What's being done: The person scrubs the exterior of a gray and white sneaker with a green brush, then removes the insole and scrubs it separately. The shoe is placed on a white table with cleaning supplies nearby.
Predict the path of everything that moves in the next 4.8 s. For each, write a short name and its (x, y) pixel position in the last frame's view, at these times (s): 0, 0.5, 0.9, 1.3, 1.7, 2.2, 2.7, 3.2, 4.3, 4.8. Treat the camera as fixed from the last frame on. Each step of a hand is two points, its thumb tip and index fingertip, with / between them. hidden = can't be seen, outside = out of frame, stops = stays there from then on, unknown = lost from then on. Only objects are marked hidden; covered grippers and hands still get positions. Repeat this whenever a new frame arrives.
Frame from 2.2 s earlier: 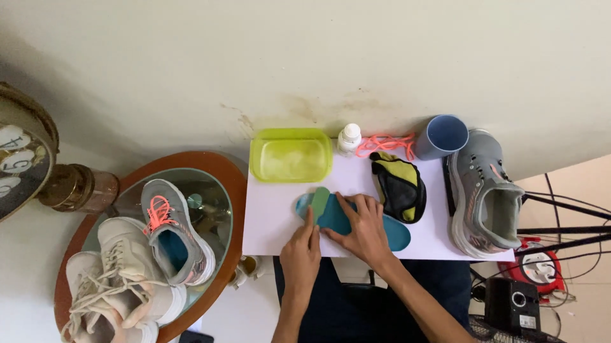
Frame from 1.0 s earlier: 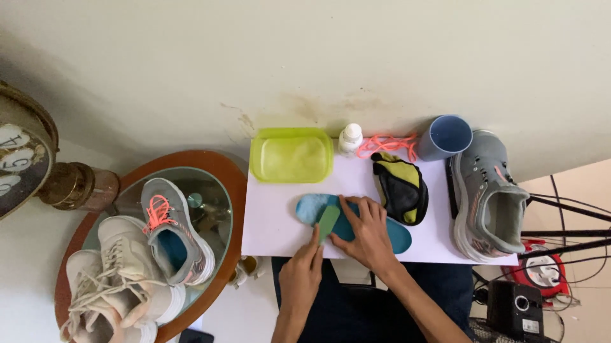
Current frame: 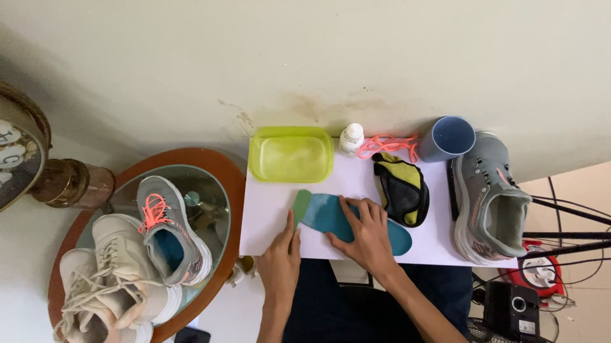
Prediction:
green scrubbing brush: (300, 209) (296, 204) (300, 214) (308, 231) (319, 209) (322, 203) (321, 203) (311, 214) (319, 203) (318, 217)
left hand: (298, 233)/(290, 211) (297, 226)/(287, 205) (301, 240)/(291, 218) (307, 259)/(298, 232) (316, 235)/(310, 213) (320, 228)/(313, 206) (318, 227)/(311, 206) (308, 237)/(300, 216) (318, 225)/(310, 205) (316, 240)/(309, 219)

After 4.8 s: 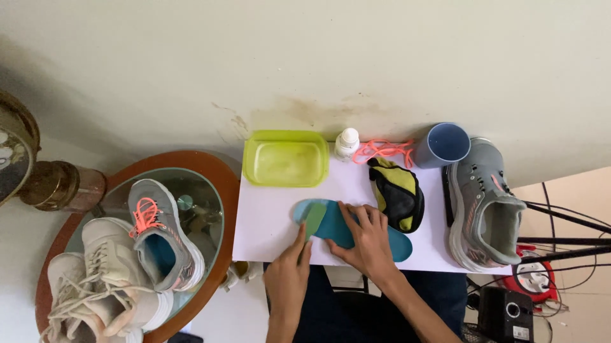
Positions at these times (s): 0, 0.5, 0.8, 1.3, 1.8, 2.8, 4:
green scrubbing brush: (313, 222) (306, 229) (309, 216) (303, 211) (298, 208) (305, 237) (311, 245)
left hand: (311, 245)/(304, 224) (304, 253)/(296, 232) (306, 240)/(299, 218) (302, 235)/(294, 213) (298, 230)/(290, 209) (304, 263)/(297, 238) (309, 272)/(302, 246)

